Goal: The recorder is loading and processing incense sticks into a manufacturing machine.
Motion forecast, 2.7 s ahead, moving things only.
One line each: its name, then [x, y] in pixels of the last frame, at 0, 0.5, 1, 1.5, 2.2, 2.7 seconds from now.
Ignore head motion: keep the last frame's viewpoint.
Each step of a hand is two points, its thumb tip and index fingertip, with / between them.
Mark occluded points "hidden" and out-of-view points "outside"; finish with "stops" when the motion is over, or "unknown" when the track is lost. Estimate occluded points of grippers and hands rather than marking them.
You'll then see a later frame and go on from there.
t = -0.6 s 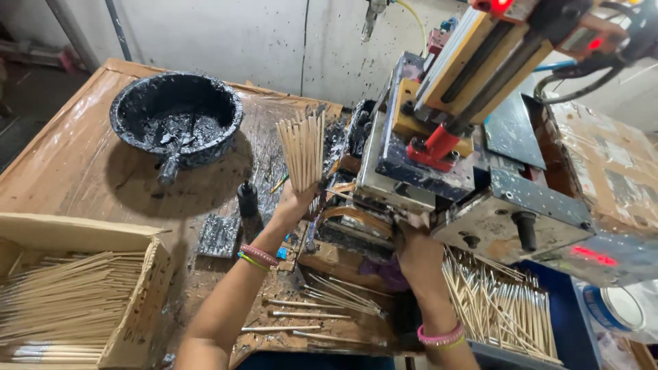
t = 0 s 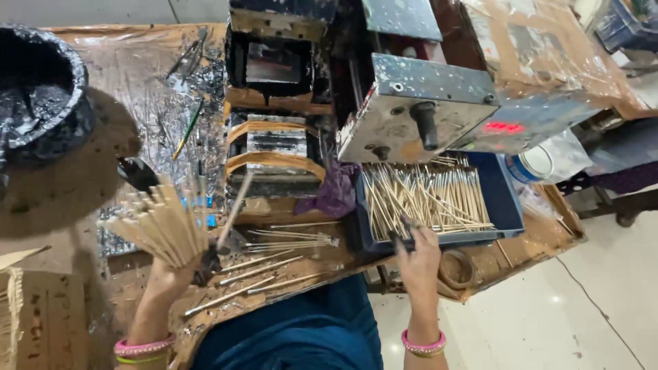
bundle of wooden sticks: [164, 226] [179, 139] [161, 101] [180, 240] [164, 178] [162, 96]
single wooden stick: [234, 211] [265, 192] [251, 138] [300, 193] hidden hidden
single wooden stick: hidden hidden hidden hidden [266, 212] [250, 139]
left hand: [203, 254]/[205, 243] [201, 182]/[205, 162] [199, 131]/[201, 128] [204, 244]/[201, 226] [196, 209]/[194, 188] [200, 133]/[205, 133]
right hand: [398, 241]/[402, 228] [324, 201]/[310, 186] [310, 159]/[294, 139] [367, 216]/[367, 201] [322, 205]/[315, 195] [306, 159]/[291, 138]

